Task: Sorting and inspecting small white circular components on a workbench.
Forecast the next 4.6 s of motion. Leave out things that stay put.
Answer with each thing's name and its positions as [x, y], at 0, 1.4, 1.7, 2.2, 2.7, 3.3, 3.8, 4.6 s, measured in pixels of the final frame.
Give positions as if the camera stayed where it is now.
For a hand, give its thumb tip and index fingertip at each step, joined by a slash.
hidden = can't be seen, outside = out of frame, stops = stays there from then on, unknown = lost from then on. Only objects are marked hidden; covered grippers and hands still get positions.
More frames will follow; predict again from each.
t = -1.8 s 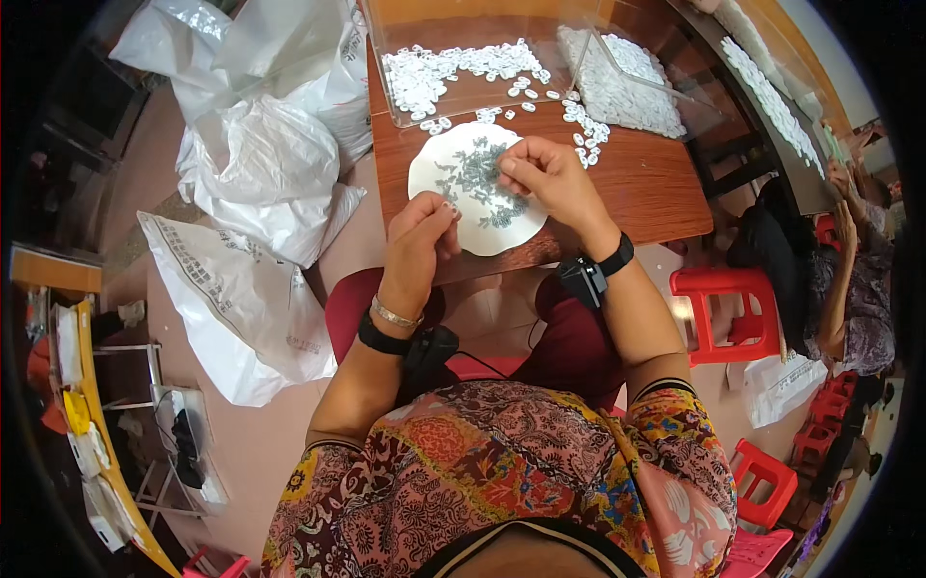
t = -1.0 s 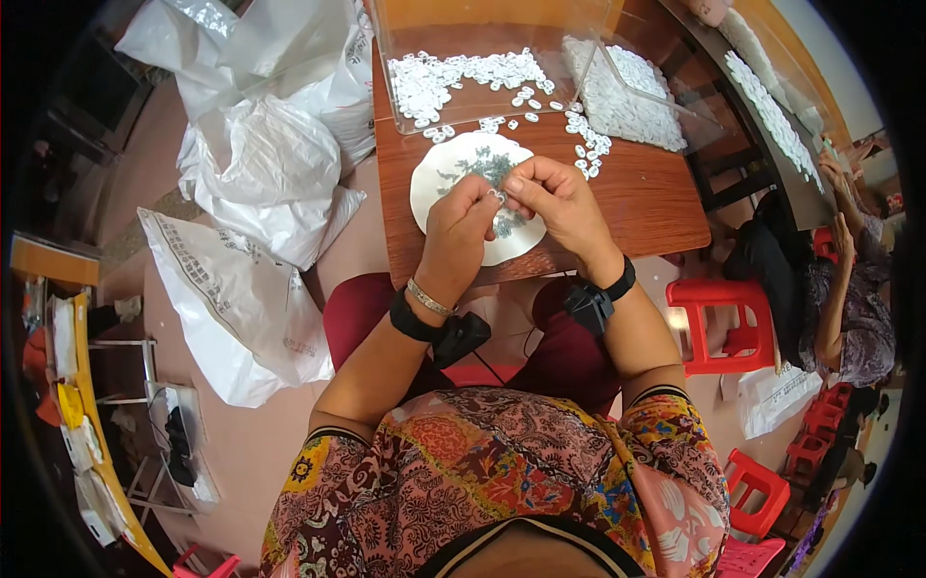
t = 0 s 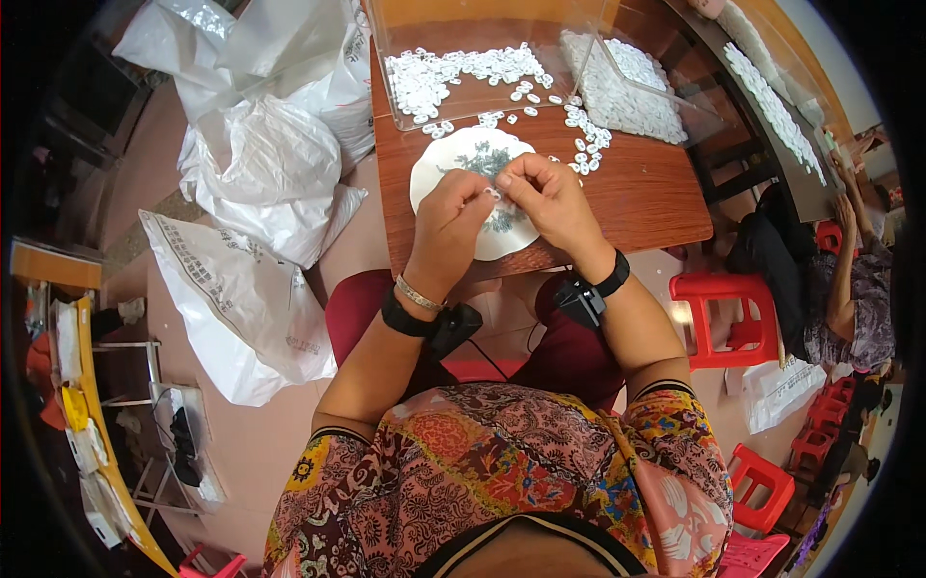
small white plastic base piece: [492, 192] [474, 182] [481, 184] [496, 195] [501, 200] [499, 201] [475, 200] [467, 211]
left hand: [481, 193]/[483, 200] [472, 189]/[473, 201] [476, 186]/[477, 196] [492, 199]/[489, 206] [495, 205]/[494, 209] [496, 208]/[491, 212] [473, 207]/[475, 222] [463, 211]/[468, 228]
right hand: [502, 179]/[503, 189] [508, 178]/[507, 183] [510, 181]/[509, 182] [520, 187]/[522, 193] [517, 194]/[520, 201] [512, 201]/[518, 205] [586, 135]/[581, 142] [570, 152]/[573, 149]

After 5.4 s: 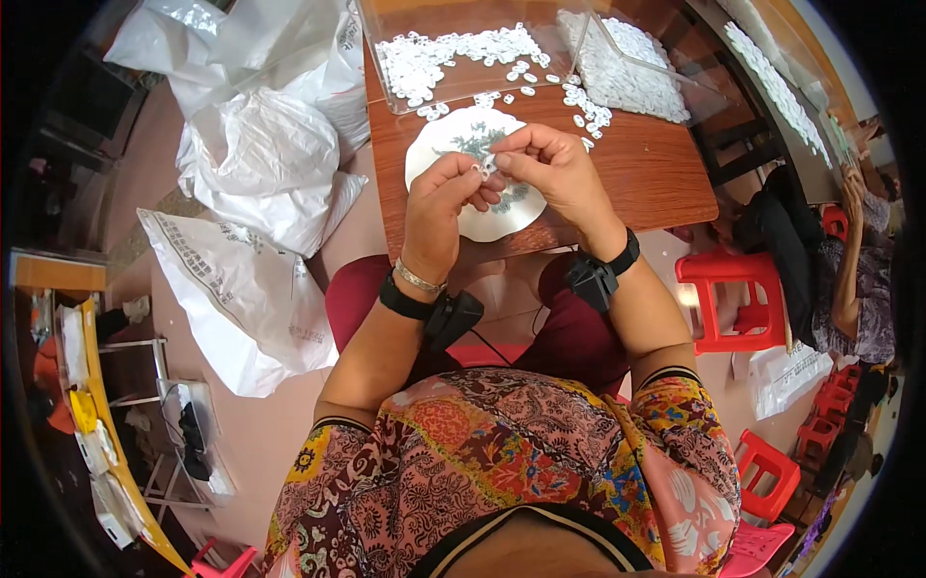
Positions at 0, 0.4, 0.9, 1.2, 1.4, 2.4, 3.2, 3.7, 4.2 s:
small white plastic base piece: [479, 169] [481, 175] [488, 177] [489, 176] [491, 176] [488, 178] [479, 191] hidden hidden
white oval plastic cap: [489, 162] [493, 151] [500, 155] [500, 160] [499, 160] [492, 175] [480, 191] hidden hidden
left hand: [472, 170]/[490, 179] [477, 178]/[486, 187] [484, 180]/[489, 194] [484, 181]/[488, 195] [485, 182]/[490, 194] [484, 178]/[495, 193] [466, 185]/[481, 204] [394, 219]/[391, 231] [389, 267]/[391, 259]
right hand: [502, 157]/[494, 148] [508, 155]/[500, 146] [515, 155]/[508, 147] [513, 156]/[505, 150] [512, 157]/[503, 151] [502, 193]/[496, 168] [482, 199]/[474, 183] [669, 1]/outside [513, 99]/[512, 92]

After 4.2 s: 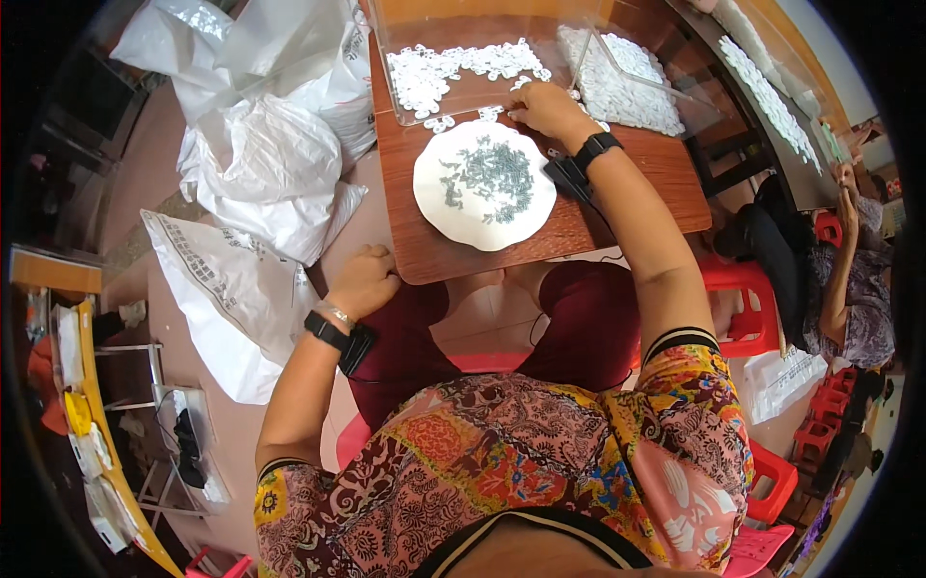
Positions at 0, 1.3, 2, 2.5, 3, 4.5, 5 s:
small white plastic base piece: hidden [468, 183] [424, 195] [427, 199] [427, 202] [485, 175] [487, 177]
left hand: [393, 275]/[395, 267] [458, 181]/[469, 194] [419, 197]/[424, 210] [423, 202]/[430, 212] [421, 203]/[428, 216] [484, 178]/[485, 192] [488, 182]/[483, 192]
right hand: [514, 113]/[514, 106] [485, 196]/[476, 182] [489, 188]/[490, 185] [478, 200]/[478, 195] [488, 178]/[490, 173] [501, 156]/[499, 170] [499, 167]/[499, 180]

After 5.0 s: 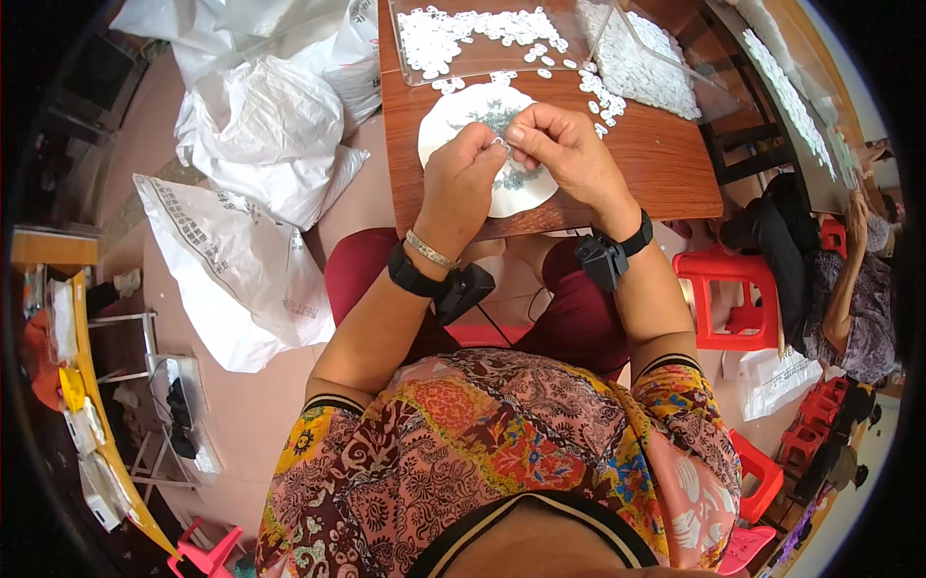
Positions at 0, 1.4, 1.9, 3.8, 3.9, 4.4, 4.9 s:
small white plastic base piece: [499, 142] [484, 162] [471, 151] [497, 142] [499, 142] [499, 148] [500, 151]
left hand: [499, 147]/[494, 158] [479, 168]/[482, 180] [472, 158]/[473, 169] [490, 140]/[505, 154] [492, 141]/[507, 155] [495, 153]/[498, 164] [497, 157]/[498, 169]
right hand: [512, 132]/[511, 145] [492, 154]/[497, 164] [551, 103]/[545, 108] [523, 149]/[506, 137] [523, 146]/[507, 135] [524, 133]/[511, 123] [525, 135]/[512, 127]

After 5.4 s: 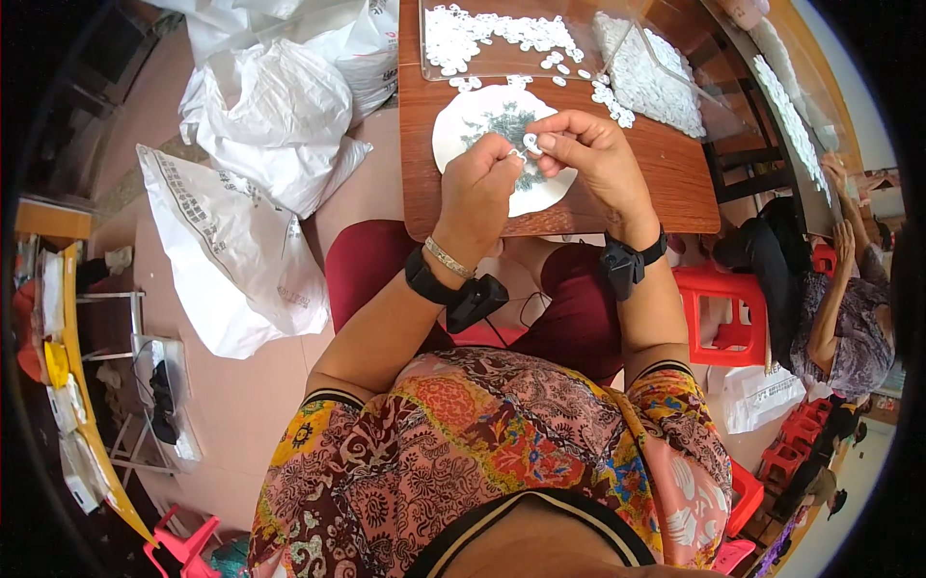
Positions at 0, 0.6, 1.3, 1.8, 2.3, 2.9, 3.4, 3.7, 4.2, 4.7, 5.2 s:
small white plastic base piece: [517, 155] [516, 157] hidden hidden [492, 156] [499, 148] hidden hidden hidden hidden hidden
white oval plastic cap: [531, 143] [518, 150] hidden hidden [493, 155] [500, 149] hidden hidden hidden hidden hidden
handful of white oval plastic pieces: hidden hidden hidden hidden hidden hidden [532, 28] [532, 28] [532, 28] [530, 51] [590, 141]
left hand: [512, 160]/[511, 169] [510, 162]/[514, 173] [507, 151]/[520, 165] [487, 158]/[500, 176] [477, 149]/[494, 166] [487, 139]/[505, 161] [460, 135]/[481, 149] [463, 143]/[482, 159] [455, 145]/[475, 161] [451, 151]/[469, 166] [444, 163]/[447, 160]
right hand: [542, 139]/[530, 132] [529, 158]/[520, 143] [517, 169]/[510, 138] [497, 173]/[490, 157] [493, 168]/[493, 154] [503, 162]/[511, 154] [710, 40]/[719, 32] [577, 69]/[565, 53] [554, 77]/[529, 67] [552, 62]/[513, 45] [587, 134]/[562, 113]

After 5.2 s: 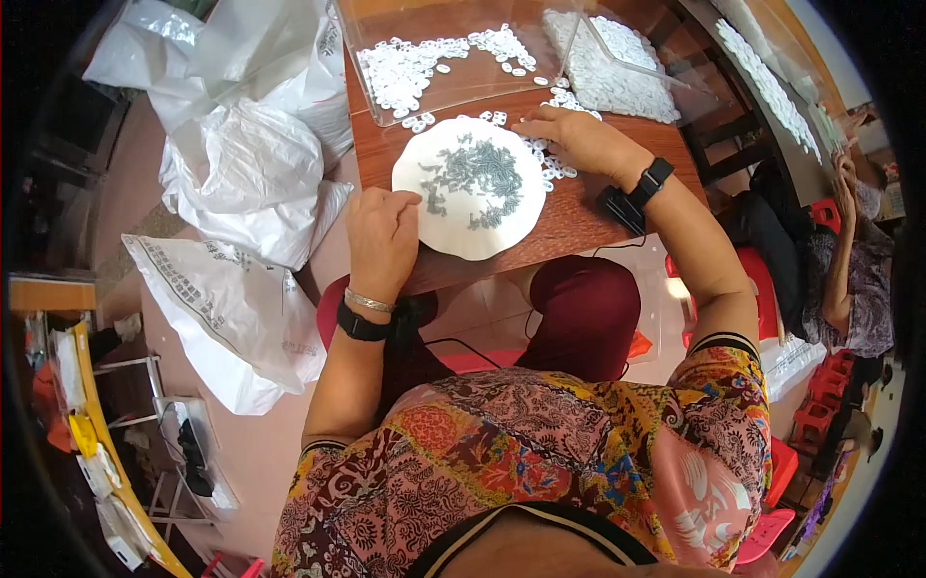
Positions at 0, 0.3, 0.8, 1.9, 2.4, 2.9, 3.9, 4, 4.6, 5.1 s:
small white plastic base piece: hidden hidden hidden [460, 179] [444, 221] [378, 205] [383, 199] [387, 200] [398, 204] [401, 204]
left hand: [406, 207]/[409, 202] [398, 215]/[402, 208] [398, 215]/[402, 204] [455, 189]/[460, 201] [441, 230]/[446, 236] [380, 210]/[389, 219] [385, 205]/[395, 214] [387, 205]/[398, 214] [400, 209]/[406, 216] [403, 210]/[408, 215]
right hand: [547, 141]/[517, 126] [548, 130]/[532, 119] [510, 114]/[503, 105] [469, 182]/[455, 173] [460, 198]/[460, 195] [467, 176]/[467, 171] [468, 173]/[467, 171] [465, 173]/[464, 172] [471, 170]/[469, 168] [461, 175]/[459, 170]

